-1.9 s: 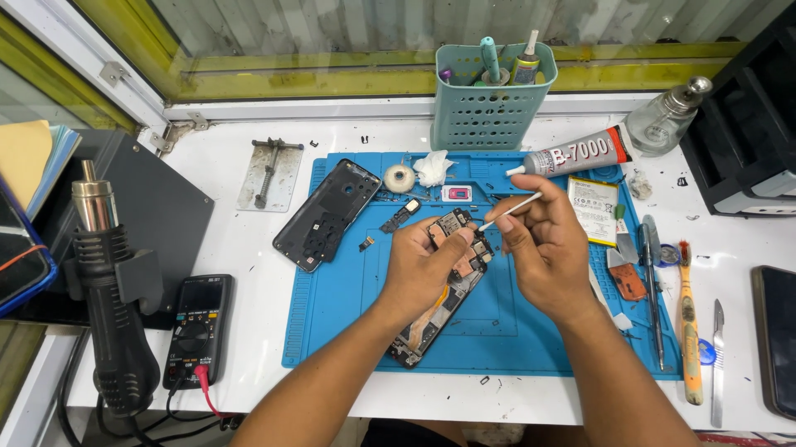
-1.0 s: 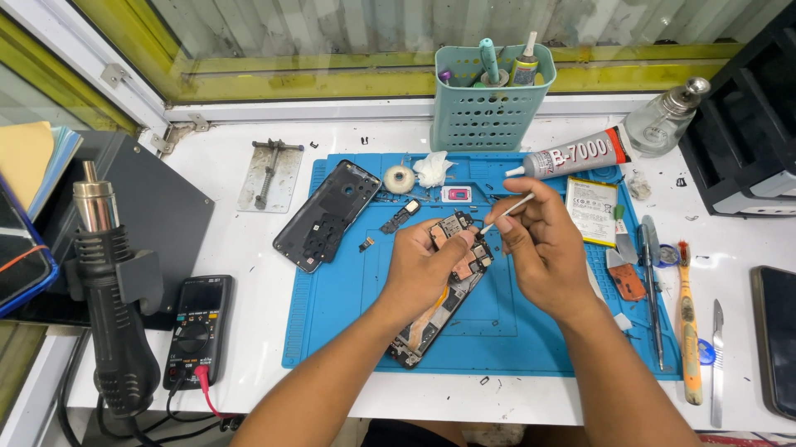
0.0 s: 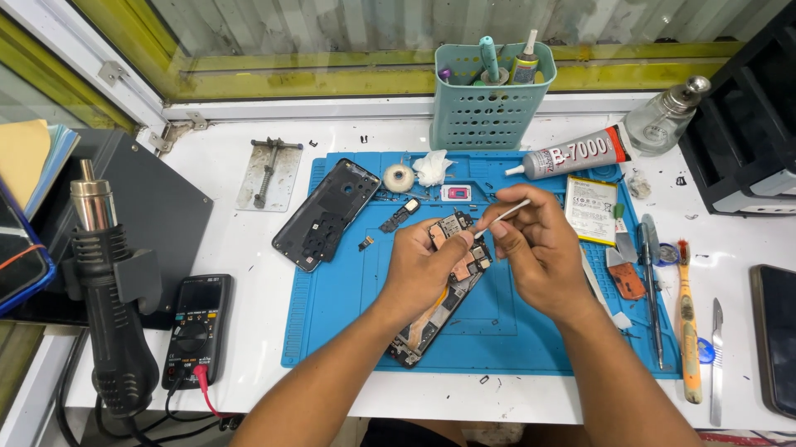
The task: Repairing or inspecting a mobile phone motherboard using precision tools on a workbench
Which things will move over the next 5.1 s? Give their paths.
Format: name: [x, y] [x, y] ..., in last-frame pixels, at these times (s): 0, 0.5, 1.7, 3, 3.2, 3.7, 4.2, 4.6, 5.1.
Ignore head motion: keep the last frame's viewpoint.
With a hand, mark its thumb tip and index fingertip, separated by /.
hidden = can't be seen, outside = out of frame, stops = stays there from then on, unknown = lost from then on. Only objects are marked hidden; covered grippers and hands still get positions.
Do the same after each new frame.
white cotton swab: [502, 217] [515, 208] [725, 65] [735, 66] [748, 56] [540, 162] [530, 189] [513, 194] [502, 201]
left hand: [461, 237]/[455, 258] [467, 232]/[461, 256] [478, 240]/[482, 255] [478, 239]/[486, 248] [477, 239]/[487, 243] [462, 222]/[467, 226] [470, 220]/[471, 239] [467, 222]/[468, 247] [466, 226]/[473, 232]
right hand: [500, 225]/[501, 196] [512, 214]/[515, 188] [730, 65]/[724, 64] [740, 63]/[736, 64] [751, 59]/[759, 52] [547, 155]/[549, 141] [533, 190]/[547, 162] [516, 192]/[526, 164] [508, 196]/[513, 168]

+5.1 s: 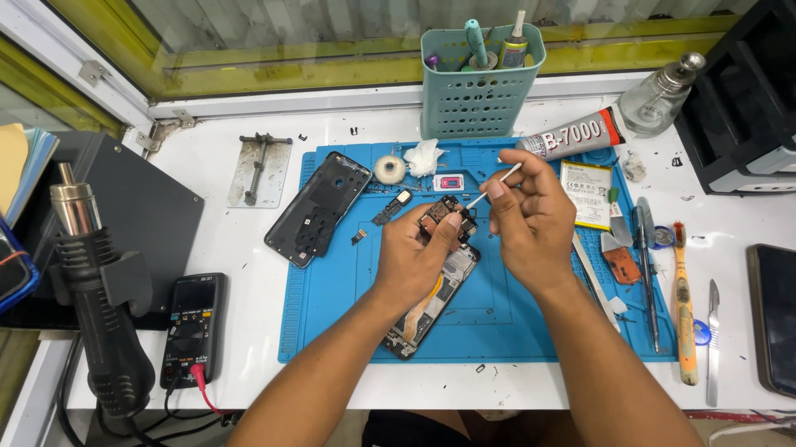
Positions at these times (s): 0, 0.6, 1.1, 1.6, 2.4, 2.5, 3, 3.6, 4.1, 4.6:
white cotton swab: [493, 187] [493, 186] [494, 185] [495, 185] [493, 187] [489, 190] [491, 188] [487, 191] [476, 201] [478, 199]
right hand: [498, 182]/[503, 153] [498, 185]/[496, 155] [499, 184]/[499, 154] [503, 181]/[502, 154] [499, 184]/[500, 156] [495, 186]/[494, 159] [498, 184]/[498, 157] [494, 188]/[490, 161] [485, 198]/[470, 176] [488, 198]/[479, 183]

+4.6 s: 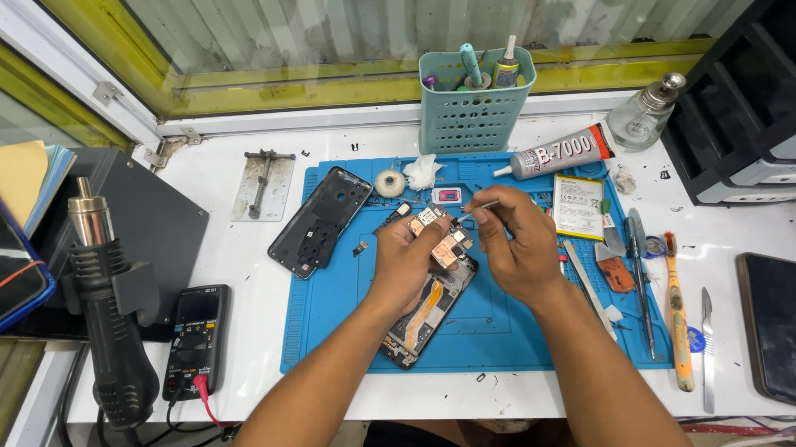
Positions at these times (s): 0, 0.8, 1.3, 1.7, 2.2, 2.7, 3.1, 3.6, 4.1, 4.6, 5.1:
left hand: [448, 217]/[453, 225] [446, 215]/[451, 223] [446, 217]/[451, 228] [444, 214]/[451, 225] [445, 215]/[451, 226] [444, 214]/[450, 222] [440, 217]/[447, 219] [443, 216]/[450, 215] [441, 216]/[444, 218] [444, 220]/[437, 224] [442, 222]/[427, 230]

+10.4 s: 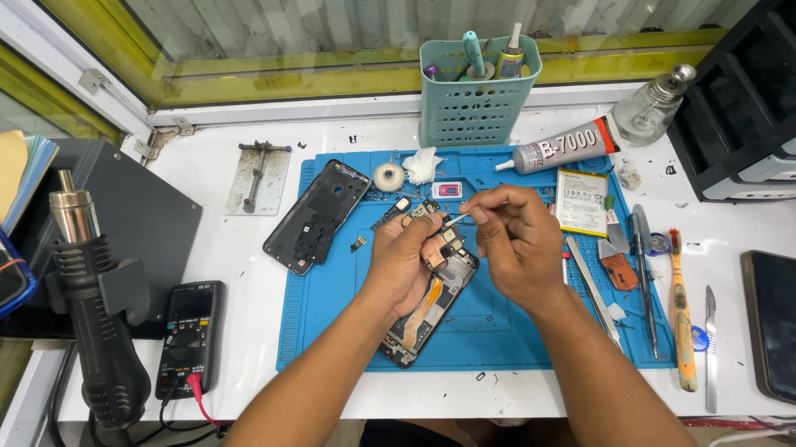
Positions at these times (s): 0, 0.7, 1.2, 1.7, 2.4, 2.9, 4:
white cotton swab: [474, 212] [487, 204] [487, 206] [482, 205] [489, 194] stops
phone motherboard with copper shields: [430, 233] [438, 234] [436, 235] [438, 233] [445, 228] [447, 226] [450, 234]
left hand: [442, 219]/[429, 229] [446, 215]/[450, 220] [445, 214]/[451, 217] [444, 213]/[450, 221] [446, 216]/[450, 217] [448, 219]/[452, 218] [454, 226]/[464, 217]
right hand: [484, 208]/[487, 204] [497, 197]/[502, 192] [494, 198]/[497, 191] [489, 200]/[492, 192] [496, 191]/[504, 187] [500, 190]/[508, 185] [496, 190]/[502, 175]

